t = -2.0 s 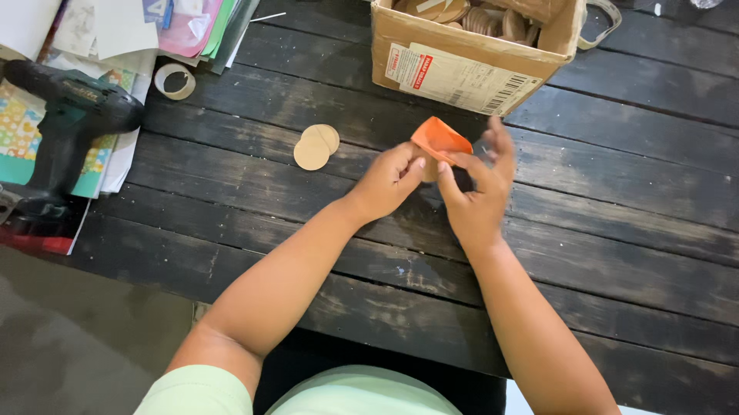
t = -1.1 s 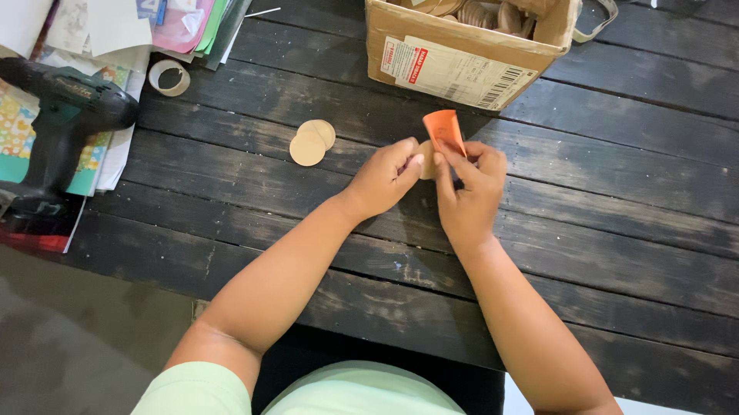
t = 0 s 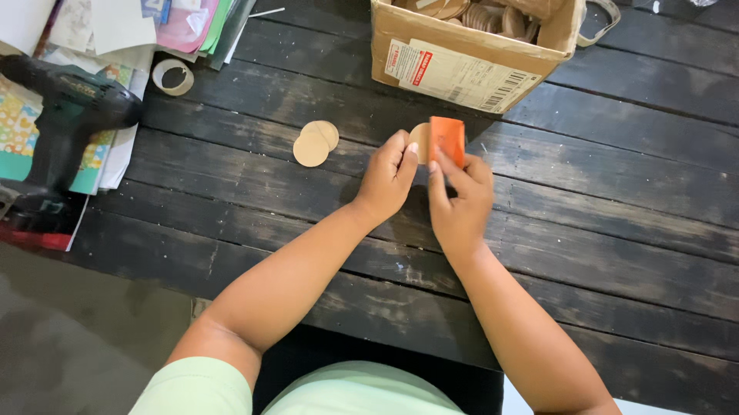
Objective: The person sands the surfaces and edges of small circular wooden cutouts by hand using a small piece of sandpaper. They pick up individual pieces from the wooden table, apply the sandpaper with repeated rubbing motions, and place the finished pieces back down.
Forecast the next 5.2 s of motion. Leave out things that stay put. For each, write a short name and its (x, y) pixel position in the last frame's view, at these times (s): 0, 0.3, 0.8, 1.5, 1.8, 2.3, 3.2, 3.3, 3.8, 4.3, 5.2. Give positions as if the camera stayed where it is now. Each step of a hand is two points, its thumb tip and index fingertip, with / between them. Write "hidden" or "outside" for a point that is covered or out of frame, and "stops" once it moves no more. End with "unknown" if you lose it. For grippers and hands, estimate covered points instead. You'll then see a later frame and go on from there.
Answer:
orange sandpaper piece: (447, 139) (448, 137) (451, 137) (462, 134) (438, 144) (451, 138) (467, 130) (459, 133) stops
round wooden disc: (423, 143) (425, 147) (427, 145) (428, 143) (417, 143) (426, 146) (434, 153) (432, 153) (433, 154) (434, 158) (425, 143)
left hand: (410, 146)/(410, 163) (414, 146)/(411, 165) (415, 147)/(411, 165) (414, 149)/(420, 166) (413, 147)/(416, 163) (416, 150)/(420, 170) (419, 154)/(418, 171) (419, 153)/(418, 170) (418, 153)/(416, 171) (424, 156)/(419, 173) (410, 144)/(410, 163)
right hand: (435, 166)/(436, 152) (438, 163)/(439, 148) (439, 164)/(441, 150) (450, 160)/(450, 145) (425, 173)/(424, 157) (439, 167)/(439, 149) (456, 157)/(454, 144) (450, 162)/(446, 147) (450, 160)/(447, 148) (454, 159)/(449, 149) (446, 163)/(443, 147)

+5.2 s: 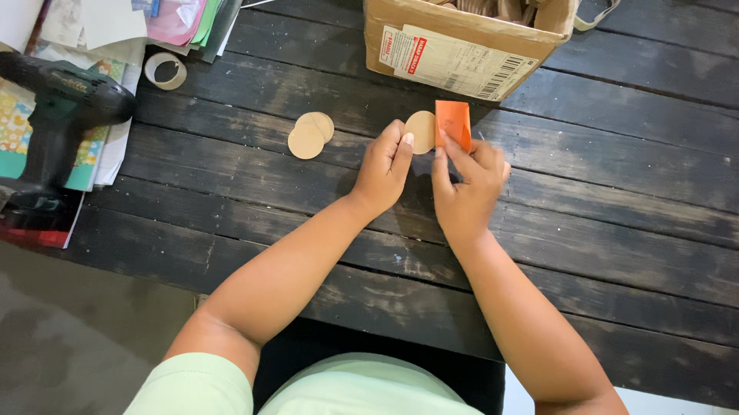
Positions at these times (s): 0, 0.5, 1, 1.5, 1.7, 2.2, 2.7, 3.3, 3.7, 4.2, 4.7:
orange sandpaper piece: (453, 123) (453, 125) (444, 127) (444, 127) (468, 112) (467, 113) (458, 110) (421, 127) (441, 115) (466, 110) (450, 117)
round wooden disc: (420, 131) (420, 132) (417, 131) (417, 133) (430, 135) (435, 135) (433, 134) (436, 126) (428, 139) (435, 137) (424, 128)
left hand: (405, 133)/(405, 152) (407, 135)/(406, 153) (406, 133)/(405, 154) (409, 137)/(409, 155) (415, 140)/(416, 154) (421, 137)/(430, 143) (425, 142)/(428, 141) (421, 146)/(431, 138) (414, 139)/(425, 137) (418, 139)/(427, 137) (419, 132)/(428, 132)
right hand: (442, 151)/(439, 135) (439, 154)/(440, 138) (434, 159)/(433, 141) (434, 160)/(435, 141) (460, 145)/(460, 127) (462, 144)/(459, 128) (454, 139)/(456, 126) (437, 146)/(433, 147) (449, 141)/(446, 146) (464, 141)/(460, 139) (443, 148)/(442, 143)

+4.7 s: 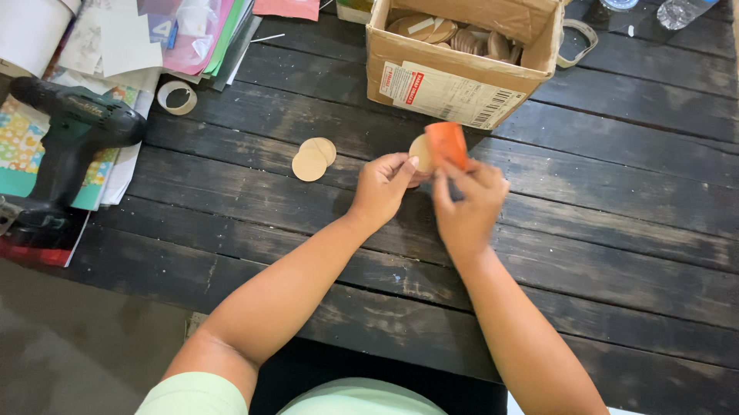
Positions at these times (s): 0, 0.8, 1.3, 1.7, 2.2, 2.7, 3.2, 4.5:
orange sandpaper piece: (447, 145) (470, 130) (449, 143) (462, 142) (461, 144) (461, 144) (458, 142) (443, 143)
round wooden disc: (423, 154) (426, 150) (427, 158) (432, 158) (431, 158) (431, 159) (433, 165) (431, 170)
left hand: (417, 159)/(426, 159) (416, 154)/(426, 149) (423, 160)/(431, 154) (424, 165)/(430, 156) (424, 166)/(429, 155) (424, 167)/(430, 154) (421, 171)/(427, 160) (423, 173)/(427, 164)
right hand: (441, 174)/(440, 169) (454, 165)/(465, 147) (444, 167)/(448, 166) (455, 164)/(454, 166) (452, 164)/(452, 169) (449, 165)/(451, 167) (452, 165)/(453, 170) (444, 167)/(448, 178)

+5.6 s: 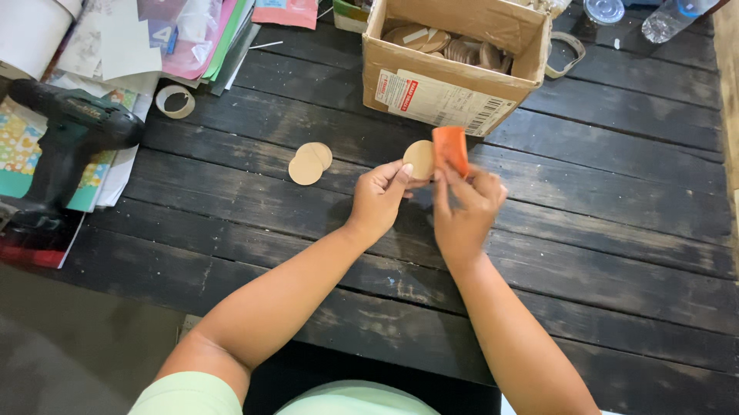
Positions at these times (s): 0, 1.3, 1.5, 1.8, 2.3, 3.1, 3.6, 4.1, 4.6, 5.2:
orange sandpaper piece: (450, 150) (426, 159) (448, 150) (427, 158) (428, 158) (449, 150) (439, 151) (431, 155) (436, 152) (423, 157)
right hand: (441, 173)/(441, 173) (416, 185)/(417, 181) (437, 174)/(440, 171) (417, 182)/(419, 180) (417, 184)/(417, 177) (440, 173)/(439, 170) (435, 179)/(434, 175) (432, 180)/(429, 175) (437, 175)/(434, 175) (422, 185)/(420, 182)

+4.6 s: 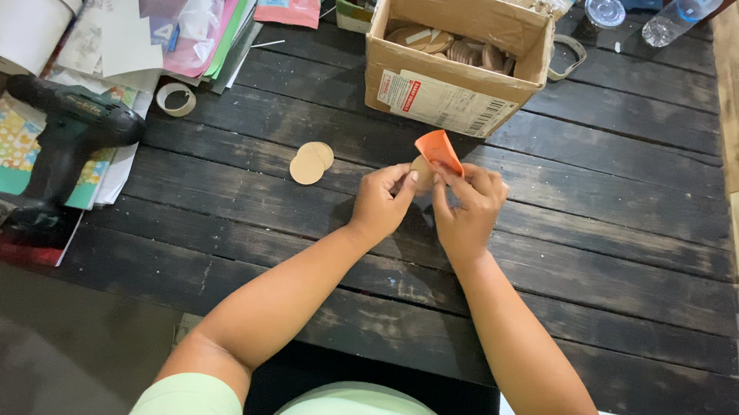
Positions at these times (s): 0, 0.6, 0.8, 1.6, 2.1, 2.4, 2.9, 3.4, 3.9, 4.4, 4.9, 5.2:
orange sandpaper piece: (439, 152) (426, 157) (441, 152) (430, 157) (429, 162) (447, 152) (442, 152) (453, 149) (475, 143) (425, 156) (428, 151) (424, 155)
round wooden disc: (423, 173) (423, 173) (423, 174) (413, 172) (411, 163) (420, 160) (414, 150) (423, 157) (423, 159) (421, 166) stops
left hand: (419, 174)/(422, 168) (417, 174)/(416, 171) (415, 173)/(421, 170) (411, 172)/(420, 169) (411, 167)/(419, 162) (413, 166)/(422, 158) (410, 162)/(419, 154) (422, 168)/(428, 159) (415, 169)/(422, 160) (411, 167)/(417, 160) (416, 169)/(419, 164) (412, 171)/(418, 168)
right hand: (440, 176)/(437, 175) (425, 185)/(423, 182) (440, 177)/(438, 178) (430, 184)/(425, 183) (417, 188)/(415, 180) (437, 179)/(436, 165) (434, 181)/(433, 174) (441, 174)/(439, 165) (461, 169)/(460, 160) (423, 183)/(420, 185) (430, 179)/(430, 186) (421, 182)/(421, 186)

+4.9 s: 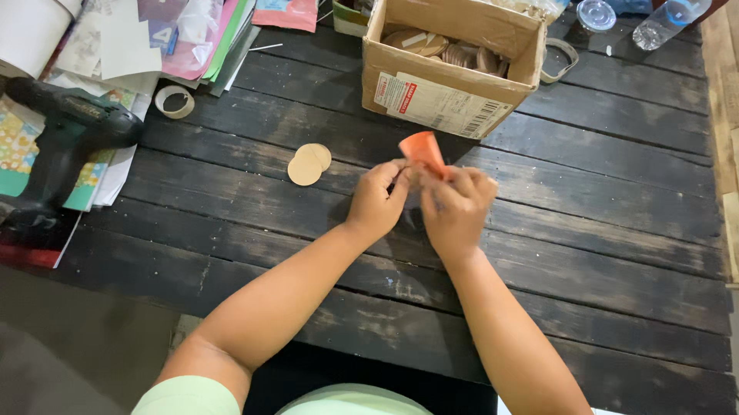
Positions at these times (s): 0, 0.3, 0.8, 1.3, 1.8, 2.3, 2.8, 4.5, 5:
orange sandpaper piece: (424, 152) (419, 156) (438, 151) (428, 153) (479, 144) (474, 142) (475, 148) (468, 145) (469, 143)
round wooden disc: (415, 174) (415, 170) (417, 164) (409, 158) (385, 146) (354, 127) (312, 173) hidden (308, 180)
left hand: (412, 169)/(415, 165) (408, 172)/(414, 169) (408, 166)/(411, 161) (407, 165)/(413, 160) (369, 148)/(381, 148) (337, 126)/(345, 126) (305, 147)/(312, 151) unknown
right hand: (426, 179)/(426, 186) (417, 182)/(417, 186) (433, 180)/(433, 178) (425, 184)/(423, 175) (468, 165)/(470, 155) (478, 166)/(476, 160) (476, 170)/(474, 165) (474, 164)/(471, 159) (474, 163)/(472, 158)

